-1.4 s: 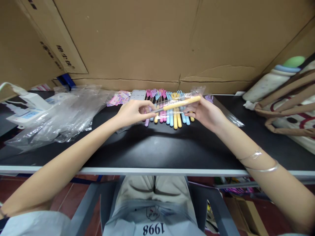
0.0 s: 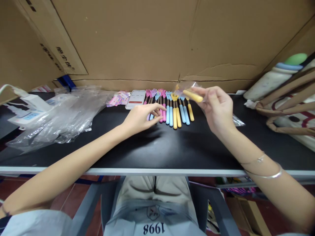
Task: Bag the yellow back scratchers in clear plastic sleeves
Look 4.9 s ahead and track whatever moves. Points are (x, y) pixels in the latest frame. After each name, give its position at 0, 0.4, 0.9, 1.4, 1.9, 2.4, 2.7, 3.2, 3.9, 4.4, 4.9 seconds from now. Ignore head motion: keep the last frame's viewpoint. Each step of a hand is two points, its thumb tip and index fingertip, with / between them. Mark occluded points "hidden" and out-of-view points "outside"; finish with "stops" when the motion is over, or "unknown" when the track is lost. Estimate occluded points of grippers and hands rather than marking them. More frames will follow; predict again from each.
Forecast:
yellow back scratcher in clear sleeve: (187, 93) (173, 105) (170, 106) (171, 109) (172, 109) (173, 110) (172, 109) (164, 93) (165, 98) stops
left hand: (160, 117)/(163, 111) (175, 133)/(174, 108) (170, 123)/(171, 109) (169, 123)/(171, 116) (172, 119)/(167, 122) (173, 117)/(170, 116) (173, 124)/(169, 116) (171, 121)/(167, 111) (174, 126)/(167, 118) stops
right hand: (209, 88)/(200, 97) (181, 108)/(176, 112) (173, 119)/(174, 121) (171, 123)/(175, 124) (170, 121)/(178, 121) (172, 120)/(178, 115) (171, 121)/(176, 112) (170, 120)/(172, 115) (169, 121)/(173, 121) (168, 121)/(170, 124) (169, 121)/(171, 126)

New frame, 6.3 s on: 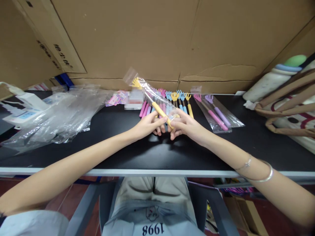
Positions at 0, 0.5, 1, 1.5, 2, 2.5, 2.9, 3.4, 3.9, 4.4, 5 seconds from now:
yellow back scratcher in clear sleeve: (152, 103) (157, 97) (158, 102) (152, 105) (154, 105) (161, 111) (188, 81) (242, 101) (233, 109) stops
left hand: (171, 118)/(166, 119) (169, 127)/(168, 126) (153, 98)/(156, 104) (153, 101)/(149, 103) (154, 104)/(151, 105) (161, 107)/(159, 106) (162, 122)/(167, 115) (160, 125)/(161, 128) (158, 126)/(157, 129) (156, 120)/(158, 122) (152, 128)/(155, 116)
right hand: (168, 123)/(169, 116) (191, 101)/(191, 100) (181, 117)/(178, 118) (176, 130)/(168, 127) (171, 123)/(173, 124) (167, 127)/(165, 123) (195, 101)/(187, 99) (245, 112)/(240, 111) (240, 115)/(236, 117) (234, 107)/(233, 104) (176, 112)/(174, 112)

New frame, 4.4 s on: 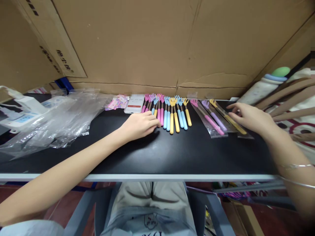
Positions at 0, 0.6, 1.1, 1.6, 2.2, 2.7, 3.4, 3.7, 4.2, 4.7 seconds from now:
clear plastic sleeve: hidden hidden hidden hidden hidden (89, 113) (94, 101) (145, 96) (165, 118) (167, 122)
left hand: (155, 125)/(157, 126) (151, 132)/(154, 121) (154, 129)/(156, 122) (155, 126)/(156, 121) (151, 121)/(153, 119) (115, 100)/(104, 98) (104, 82)/(101, 83) (145, 87)/(145, 86) (166, 112)/(165, 112) (168, 123)/(165, 125)
right hand: (228, 113)/(228, 110) (174, 117)/(172, 117) (182, 115)/(174, 118) (183, 117)/(175, 119) (184, 116)/(175, 119) (183, 115)/(176, 117) (185, 113)/(177, 116) (184, 112)/(177, 111) (180, 106)/(169, 111) (178, 107)/(174, 106)

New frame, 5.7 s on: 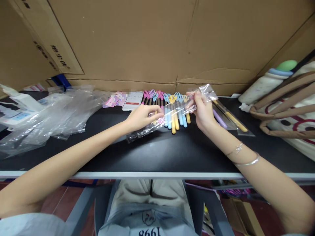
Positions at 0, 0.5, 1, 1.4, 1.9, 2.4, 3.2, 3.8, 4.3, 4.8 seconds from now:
yellow back scratcher: (187, 113) (187, 113) (187, 113) (187, 113) (187, 113) (188, 110) (193, 100) (192, 89) (189, 90) (192, 86)
clear plastic sleeve: (172, 113) (181, 109) (178, 103) (169, 78) (155, 110) (158, 116) (157, 115) (155, 108) (99, 54) (137, 52)
left hand: (163, 115)/(160, 118) (155, 123)/(155, 123) (151, 115)/(145, 116) (130, 82)/(121, 84) (152, 113)/(150, 116) (157, 124)/(155, 124) (154, 123)/(156, 124) (151, 116)/(157, 111) (76, 54)/(77, 24) (126, 52)/(130, 49)
right hand: (197, 89)/(185, 94) (208, 84)/(197, 89) (208, 83)/(200, 90) (208, 81)/(197, 86) (190, 106)/(189, 105) (188, 115)/(187, 112) (194, 104)/(192, 101) (194, 98)/(193, 94) (193, 101)/(191, 96) (194, 99)/(190, 93)

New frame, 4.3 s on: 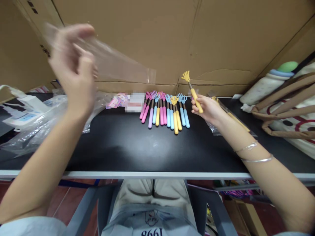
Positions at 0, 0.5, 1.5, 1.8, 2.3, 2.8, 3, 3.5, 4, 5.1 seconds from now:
yellow back scratcher: (192, 92) (195, 87) (194, 89) (196, 88) (196, 91) (188, 118) (181, 115) (177, 114) (172, 113) (157, 110)
clear plastic sleeve: (106, 58) (142, 55) (136, 116) (130, 115) (128, 115) (128, 115) (128, 116) (132, 115) (137, 113) (139, 109)
left hand: (85, 58)/(86, 30) (131, 56)/(135, 53) (160, 122)/(159, 115) (158, 112)/(160, 108) (149, 110)/(155, 106) (147, 108)/(153, 104) (149, 110)/(154, 105) (149, 116)/(159, 108) (155, 120)/(163, 108) (151, 110)/(158, 106)
right hand: (195, 102)/(193, 97) (196, 100)/(192, 94) (196, 98)/(192, 93) (199, 97)/(196, 93) (203, 98)/(200, 95) (197, 119)/(194, 118) (191, 116)/(188, 114) (187, 116)/(186, 112) (183, 114)/(184, 109) (180, 109)/(181, 109)

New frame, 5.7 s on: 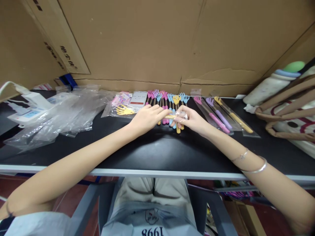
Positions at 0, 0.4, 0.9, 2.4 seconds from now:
yellow back scratcher: (148, 113) (145, 113) (141, 114) (154, 112)
clear plastic sleeve: (145, 113) (143, 113) (141, 114) (154, 110)
left hand: (161, 116)/(167, 113) (162, 115)/(169, 112) (167, 116)/(170, 114) (155, 117)/(153, 113)
right hand: (173, 117)/(178, 116) (173, 117)/(176, 117) (172, 119)/(177, 113) (182, 106)/(186, 107)

